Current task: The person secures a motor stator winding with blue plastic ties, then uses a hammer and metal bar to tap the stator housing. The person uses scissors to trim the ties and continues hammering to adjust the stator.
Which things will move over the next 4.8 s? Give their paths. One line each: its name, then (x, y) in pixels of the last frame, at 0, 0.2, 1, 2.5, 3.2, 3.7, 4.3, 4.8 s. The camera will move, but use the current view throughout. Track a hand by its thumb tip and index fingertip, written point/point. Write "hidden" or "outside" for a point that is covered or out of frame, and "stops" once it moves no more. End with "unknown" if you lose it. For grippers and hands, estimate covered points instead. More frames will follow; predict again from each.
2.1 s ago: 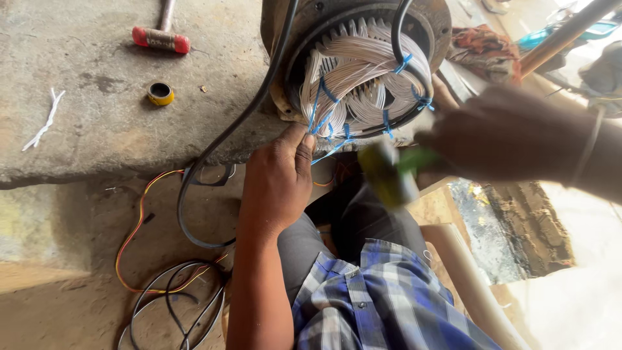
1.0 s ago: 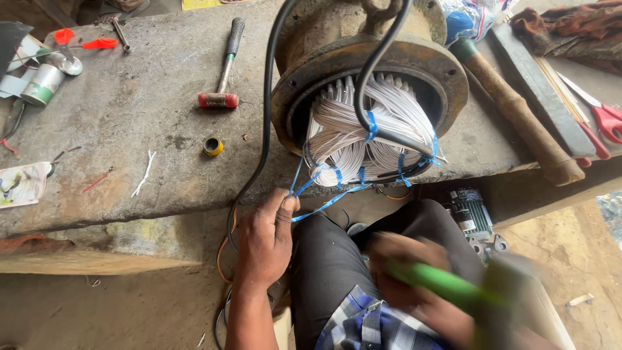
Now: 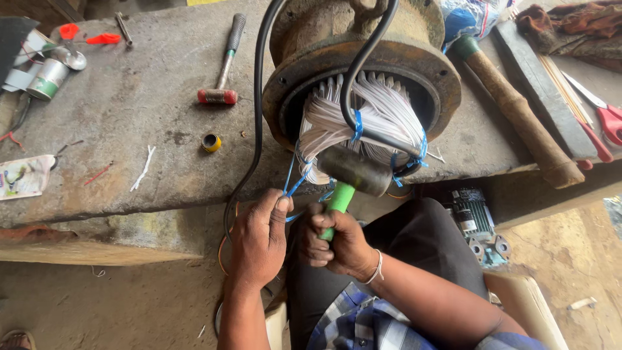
green-handled hammer: (348, 183) (354, 198) (361, 217) (405, 251) (373, 223) (283, 342) (309, 322) (345, 251)
blue plastic tie strip: (294, 194) (293, 187) (306, 211) (312, 210) stops
right hand: (322, 213)/(328, 229) (335, 203)/(323, 226) (382, 238)/(389, 220) (430, 213)/(448, 204) (386, 246)/(404, 226) outside/(333, 329) (372, 295)/(369, 272) (361, 257)/(370, 236)

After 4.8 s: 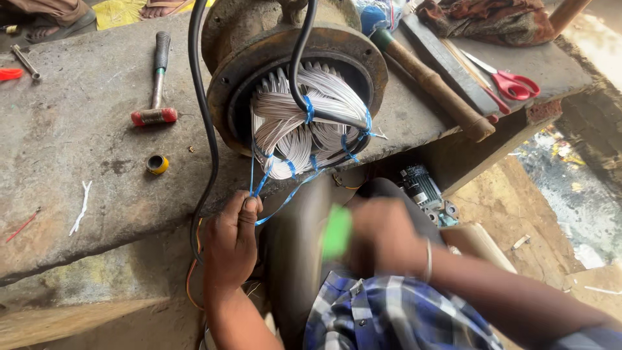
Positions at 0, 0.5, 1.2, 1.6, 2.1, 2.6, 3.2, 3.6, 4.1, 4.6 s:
green-handled hammer: (319, 235) (324, 178) (320, 176) (349, 192) (401, 98) stops
blue plastic tie strip: (282, 204) (275, 213) (276, 213) (286, 206) (294, 204) (258, 187) (266, 175) (335, 174) (333, 175) (264, 187)
left hand: (252, 198)/(258, 207) (253, 197)/(258, 206) (254, 198)/(260, 205) (254, 199)/(260, 208) (261, 202)/(269, 210) (260, 203)/(267, 202) (265, 219)/(266, 214) (292, 175)/(292, 164) (284, 182)/(273, 170) (247, 208)/(241, 213)
right hand: (335, 237)/(339, 216) (331, 224)/(342, 210) (325, 203)/(332, 189) (362, 216)/(364, 214) (411, 118)/(426, 102) (274, 181)/(270, 191) (269, 186)/(255, 179) (277, 184)/(262, 191) (287, 181)/(283, 194) (271, 184)/(262, 195)

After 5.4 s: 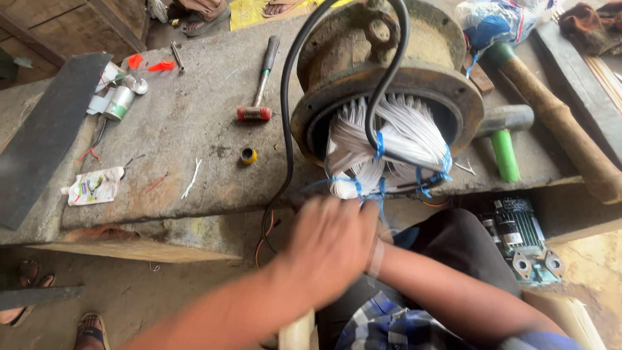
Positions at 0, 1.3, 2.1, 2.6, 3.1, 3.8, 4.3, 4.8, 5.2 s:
blue plastic tie strip: (374, 199) (360, 239) (329, 201) (334, 186) (339, 188) (353, 191) (343, 245) (352, 243) (369, 233)
red-handled scissors: outside outside outside outside outside outside outside outside (575, 164)
left hand: (362, 227)/(360, 217) (335, 226)/(335, 232) (326, 200)/(320, 187) (264, 165)/(271, 171) (309, 188)/(311, 200) (303, 199)/(309, 196) (329, 193)/(306, 188) (312, 198)/(305, 195) (328, 189)/(325, 186)
right hand: (303, 195)/(306, 182) (365, 235)/(365, 223) (336, 215)/(343, 201) (393, 214)/(398, 215) (380, 246)/(397, 247) (400, 244)/(414, 243) (411, 294)/(388, 275) outside unknown

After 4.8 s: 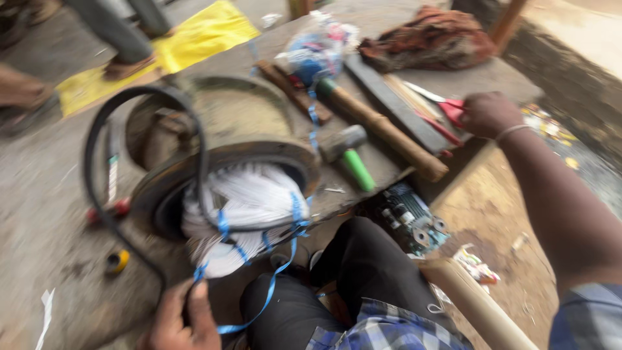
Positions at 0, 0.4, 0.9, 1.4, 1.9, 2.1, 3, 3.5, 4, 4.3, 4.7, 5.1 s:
blue plastic tie strip: (262, 306) (268, 296) (259, 299) (243, 293) (303, 278) (333, 281) (353, 205) stops
red-handled scissors: (445, 105) (392, 174) (284, 314) (202, 311) (326, 327) (424, 237) (434, 108) stops
flat gray metal bar: (397, 105) (397, 105) (397, 105) (397, 105) (397, 105) (397, 105) (397, 105) (381, 91) (421, 54) (416, 167) (356, 170) (333, 180)
thick black power cable: (92, 136) (92, 136) (92, 136) (92, 136) (92, 136) (92, 136) (92, 136) (92, 136) (110, 123) (72, 123) (201, 284) (191, 290)
left hand: (201, 283)/(194, 282) (202, 277)/(200, 273) (200, 279)/(203, 282) (200, 279)/(204, 277) (245, 316)/(252, 313) (286, 308)/(289, 307) (237, 291)/(240, 256) (234, 274)/(234, 257) (134, 135)/(80, 95) (46, 196)/(29, 172) (223, 316)/(180, 299) (230, 245)/(196, 215)

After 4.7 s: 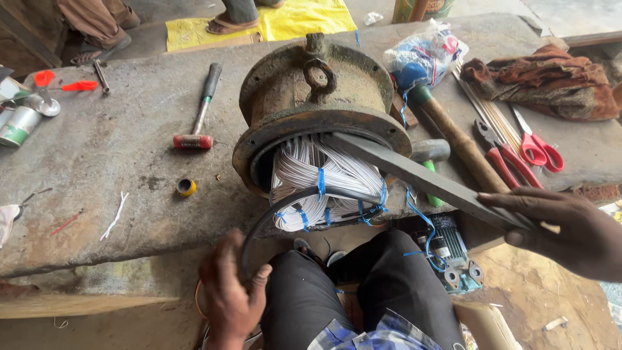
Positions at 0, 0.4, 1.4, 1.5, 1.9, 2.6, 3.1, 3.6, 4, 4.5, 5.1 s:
green-handled hammer: (429, 157) (429, 157) (427, 161) (425, 159) (501, 106) (575, 22) (473, 6) (385, 14) (352, 10) (309, 5) (280, 137)
flat gray metal bar: (432, 183) (409, 183) (280, 190) (283, 195) (279, 187) (263, 187) (256, 192) (249, 192) (253, 200) (257, 200) (258, 218)
left hand: (266, 269)/(235, 240) (305, 206)/(291, 167) (206, 305)/(211, 246) (198, 306)/(219, 229) (183, 256)/(231, 190) (166, 255)/(213, 199) (178, 266)/(216, 195) (190, 269)/(210, 204) (210, 268)/(215, 218) (234, 264)/(229, 219) (238, 281)/(234, 231)
right hand: (512, 240)/(492, 197) (479, 244)/(462, 203) (422, 180)/(448, 151) (424, 179)/(446, 155) (500, 136)/(490, 121) (457, 105)/(460, 86) (436, 64)/(436, 39) (380, 80)/(384, 77) (301, 41)/(313, 31) (312, 70)/(328, 61) (305, 108)/(287, 94)

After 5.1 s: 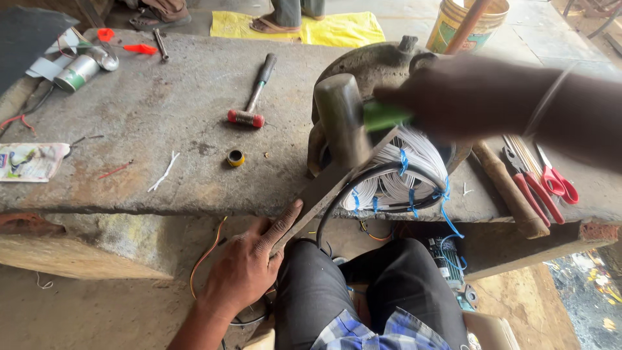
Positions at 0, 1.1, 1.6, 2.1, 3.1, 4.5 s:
green-handled hammer: (360, 119) (298, 99) (305, 161) (330, 122) (143, 141) (248, 180)
flat gray metal bar: (321, 190) (325, 205) (321, 225) (316, 262) (330, 259) (335, 270)
left hand: (281, 250)/(291, 200) (312, 263)/(298, 226) (325, 281)/(304, 245) (322, 297)/(319, 241) (344, 279)/(350, 254) (350, 316)/(332, 240)
right hand: (400, 94)/(380, 81) (358, 87)/(333, 71) (335, 129)/(305, 125) (368, 134)/(359, 112) (212, 152)/(188, 132) (290, 153)/(275, 147)

